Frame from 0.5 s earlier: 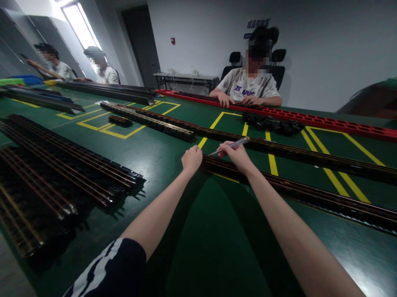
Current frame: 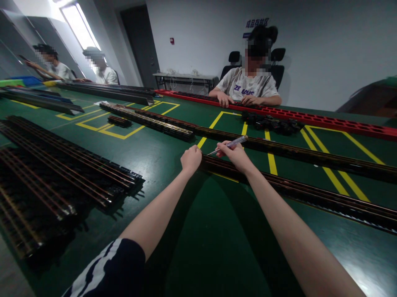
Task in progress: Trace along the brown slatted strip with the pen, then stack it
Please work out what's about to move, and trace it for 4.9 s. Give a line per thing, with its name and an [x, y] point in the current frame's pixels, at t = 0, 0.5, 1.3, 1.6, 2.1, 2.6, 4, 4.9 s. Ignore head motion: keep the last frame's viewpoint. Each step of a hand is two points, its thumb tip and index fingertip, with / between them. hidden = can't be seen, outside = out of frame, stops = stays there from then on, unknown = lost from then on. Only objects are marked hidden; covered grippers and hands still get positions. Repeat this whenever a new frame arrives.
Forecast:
light purple pen: [229, 145] [233, 145] [237, 146] [238, 145] [239, 145] [240, 145] [246, 147] [254, 150]
left hand: [196, 149]/[201, 154] [197, 149]/[202, 154] [197, 149]/[202, 154] [197, 149]/[202, 154] [197, 150]/[202, 154] [197, 149]/[202, 154] [214, 155]/[212, 160] [214, 155]/[213, 160]
right hand: [216, 144]/[217, 151] [221, 144]/[220, 151] [225, 147]/[223, 151] [226, 145]/[225, 151] [226, 138]/[226, 151] [230, 137]/[228, 151] [233, 143]/[231, 153] [239, 145]/[239, 155]

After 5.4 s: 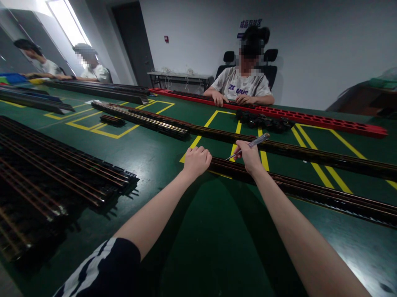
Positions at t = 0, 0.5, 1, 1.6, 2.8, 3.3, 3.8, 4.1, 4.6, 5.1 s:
light purple pen: [249, 146] [249, 146] [241, 147] [246, 149] [251, 146] [242, 150] [242, 150] [245, 149] [250, 146] [252, 146]
left hand: [209, 152]/[207, 158] [216, 155]/[213, 160] [206, 152]/[206, 157] [206, 151]/[205, 157] [214, 154]/[211, 161] [203, 149]/[203, 156] [210, 152]/[207, 160] stops
right hand: [236, 141]/[236, 152] [235, 141]/[234, 152] [225, 142]/[226, 153] [231, 143]/[231, 154] [236, 142]/[237, 152] [223, 147]/[227, 156] [226, 146]/[227, 155] [229, 144]/[230, 154] [234, 142]/[235, 153] [237, 141]/[239, 152]

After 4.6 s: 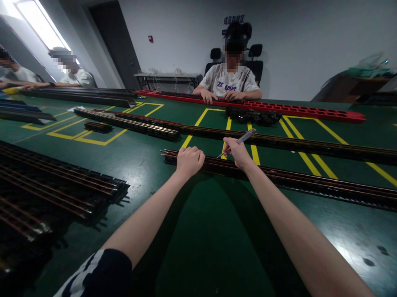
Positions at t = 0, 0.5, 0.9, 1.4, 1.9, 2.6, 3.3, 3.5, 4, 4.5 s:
left hand: [202, 152]/[200, 159] [202, 151]/[200, 159] [202, 152]/[200, 159] [213, 156]/[210, 160] [208, 154]/[206, 159] [202, 152]/[200, 158] [208, 155]/[205, 160] stops

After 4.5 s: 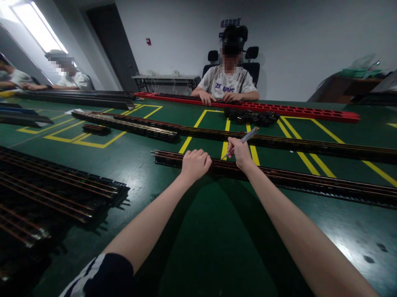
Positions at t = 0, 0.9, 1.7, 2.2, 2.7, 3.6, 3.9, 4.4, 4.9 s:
light purple pen: [242, 141] [240, 142] [241, 141] [237, 143] [236, 143] [233, 143] [225, 149] [229, 145] [236, 145]
long brown slatted strip: [270, 177] [270, 176] [270, 177] [268, 176] [268, 176] [267, 176] [265, 176] stops
left hand: [208, 156]/[205, 161] [208, 156]/[205, 161] [208, 155]/[205, 161] [202, 154]/[201, 160] stops
right hand: [227, 138]/[230, 150] [226, 139]/[228, 150] [228, 138]/[231, 149] [223, 138]/[225, 150] [221, 138]/[223, 151] [217, 138]/[220, 151] [207, 144]/[214, 155] [214, 141]/[215, 152] [221, 142]/[223, 152]

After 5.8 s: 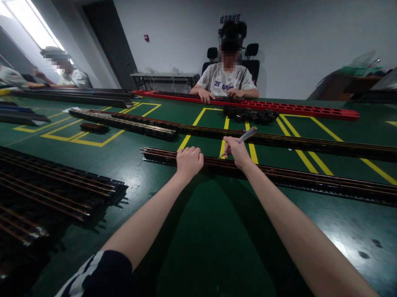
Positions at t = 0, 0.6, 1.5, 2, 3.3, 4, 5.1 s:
light purple pen: [239, 141] [241, 140] [240, 140] [232, 144] [234, 144] [239, 142] [241, 141]
left hand: [199, 152]/[200, 157] [200, 152]/[200, 157] [212, 155]/[209, 159] [198, 150]/[198, 158] [201, 151]/[200, 159] [201, 151]/[199, 159] [212, 155]/[209, 158]
right hand: [223, 137]/[227, 148] [226, 136]/[230, 148] [225, 136]/[229, 148] [216, 140]/[218, 151] [219, 140]/[221, 150] [222, 139]/[225, 149] [224, 136]/[227, 148]

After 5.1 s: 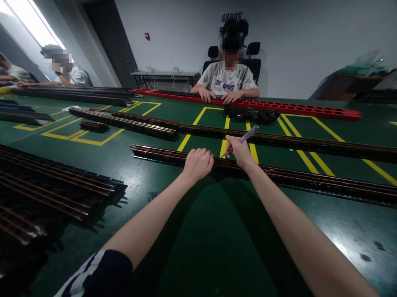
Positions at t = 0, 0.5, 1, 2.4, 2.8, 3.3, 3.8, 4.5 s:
light purple pen: [241, 141] [236, 142] [232, 144] [239, 143] [239, 143] [240, 141] stops
long brown slatted strip: [255, 173] [253, 172] [249, 171] stops
left hand: [212, 155]/[210, 158] [206, 152]/[203, 158] [199, 151]/[198, 158] [206, 153]/[203, 159] stops
right hand: [224, 136]/[228, 148] [220, 137]/[222, 150] [217, 140]/[218, 151] [222, 140]/[223, 150] [222, 138]/[224, 149] [224, 137]/[226, 149] stops

